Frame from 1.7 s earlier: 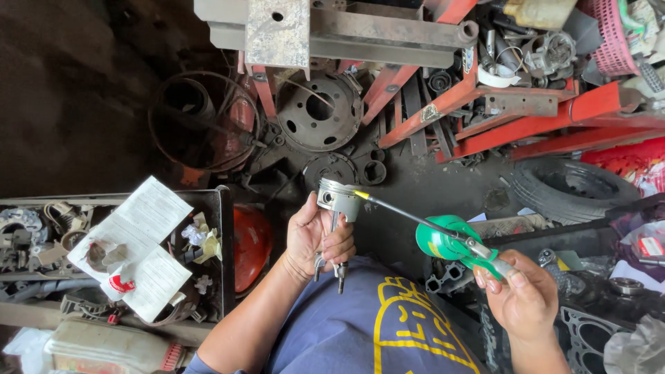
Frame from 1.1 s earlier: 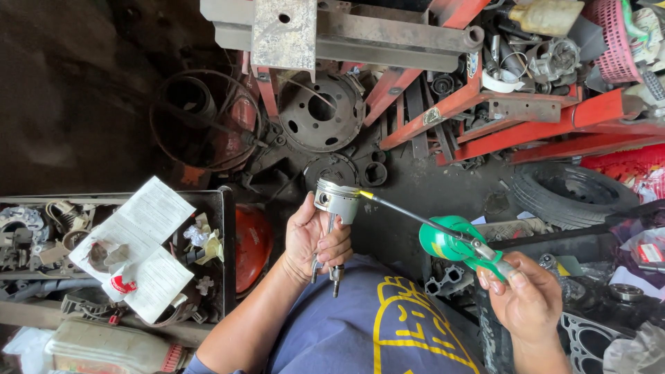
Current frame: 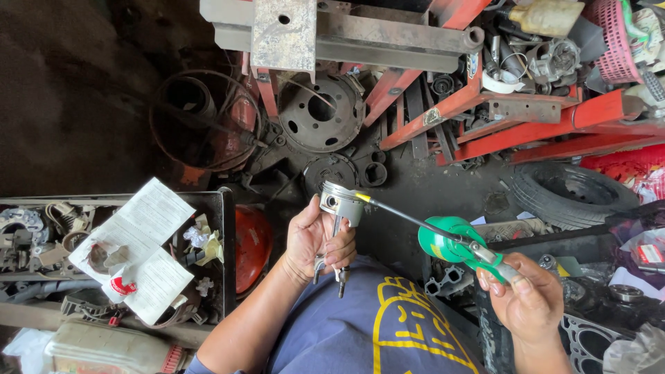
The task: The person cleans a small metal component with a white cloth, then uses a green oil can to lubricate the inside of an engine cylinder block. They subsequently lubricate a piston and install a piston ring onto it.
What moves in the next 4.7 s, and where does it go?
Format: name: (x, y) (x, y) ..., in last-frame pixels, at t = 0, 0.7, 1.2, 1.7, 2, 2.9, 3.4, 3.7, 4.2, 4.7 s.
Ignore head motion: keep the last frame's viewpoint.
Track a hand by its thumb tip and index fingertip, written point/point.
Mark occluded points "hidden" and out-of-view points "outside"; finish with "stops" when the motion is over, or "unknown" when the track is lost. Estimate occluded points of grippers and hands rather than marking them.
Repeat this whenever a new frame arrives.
silver piston with connecting rod: (339, 217) (344, 217) (343, 218) (344, 222) (349, 225) (432, 277) (398, 275) (325, 281) (278, 247) (319, 229)
green oil can: (451, 239) (451, 243) (448, 245) (447, 249) (453, 254) (553, 336) (513, 292) (361, 137) (295, 18) (287, 43)
left hand: (313, 195)/(341, 228) (321, 197)/(351, 226) (320, 199)/(351, 227) (322, 202)/(351, 230) (327, 205)/(355, 234) (407, 247)/(441, 291) (367, 253)/(408, 288) (302, 274)/(341, 283) (254, 248)/(294, 254) (317, 225)/(327, 245)
right hand: (522, 280)/(499, 277) (518, 287)/(499, 273) (514, 287)/(495, 277) (506, 290)/(493, 280) (511, 295)/(496, 289) outside/(571, 371) (571, 313)/(552, 315) (416, 127)/(400, 141) (340, 10)/(332, 20) (346, 222)/(308, 186)

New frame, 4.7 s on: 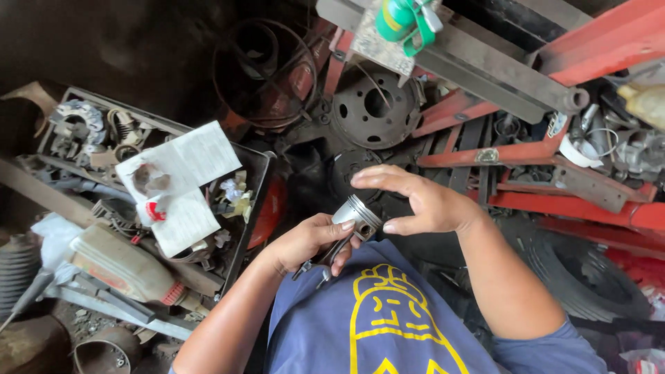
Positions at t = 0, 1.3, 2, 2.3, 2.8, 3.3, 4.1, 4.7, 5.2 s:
silver piston with connecting rod: (350, 228) (368, 244) (363, 243) (362, 240) (360, 238) (354, 241) (354, 238) (365, 238) (366, 244)
left hand: (350, 223)/(351, 246) (379, 258)/(357, 274) (374, 257)/(351, 274) (372, 256)/(351, 272) (365, 245)/(352, 264) (336, 234)/(353, 255) (332, 232)/(356, 254) (365, 255)/(354, 264) (369, 267)/(356, 270)
right hand: (382, 232)/(357, 184) (390, 252)/(378, 220) (382, 251)/(376, 221) (382, 249)/(376, 220) (377, 244)/(373, 214) (354, 237)/(376, 222) (364, 245)/(378, 219) (392, 262)/(378, 209) (391, 274)/(377, 218)

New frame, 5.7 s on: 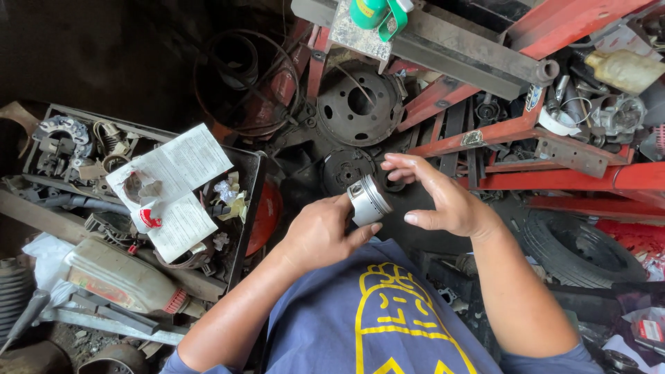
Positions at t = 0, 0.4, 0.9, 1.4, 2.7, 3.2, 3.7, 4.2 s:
silver piston with connecting rod: (362, 204) (366, 191) (370, 200) (370, 203) stops
left hand: (374, 234)/(350, 220) (376, 217)/(355, 196) (374, 224)/(361, 194) (369, 225)/(360, 198) (369, 228)/(357, 199) (370, 229)/(356, 200) (371, 229)/(356, 202) (375, 237)/(366, 219)
right hand: (404, 225)/(387, 160) (405, 222)/(398, 163) (391, 225)/(384, 172) (389, 227)/(386, 178) (387, 227)/(384, 177) (387, 228)/(383, 178) (387, 227)/(384, 177) (377, 214)/(381, 183)

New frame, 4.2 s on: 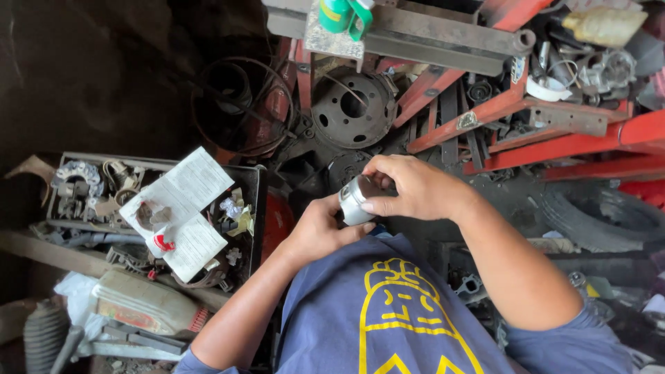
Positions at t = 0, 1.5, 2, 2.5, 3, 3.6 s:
silver piston with connecting rod: (355, 204) (339, 203) (329, 211) (350, 205) (347, 204) (368, 207)
left hand: (370, 234)/(359, 217) (338, 227)/(341, 227) (305, 228)/(339, 231) (327, 214)/(350, 223) (331, 214)/(340, 222) (364, 232)/(357, 231)
right hand: (365, 210)/(368, 180) (340, 206)/(354, 179) (371, 178)/(370, 190) (350, 199)/(367, 177) (346, 204)/(370, 181) (393, 225)/(384, 172)

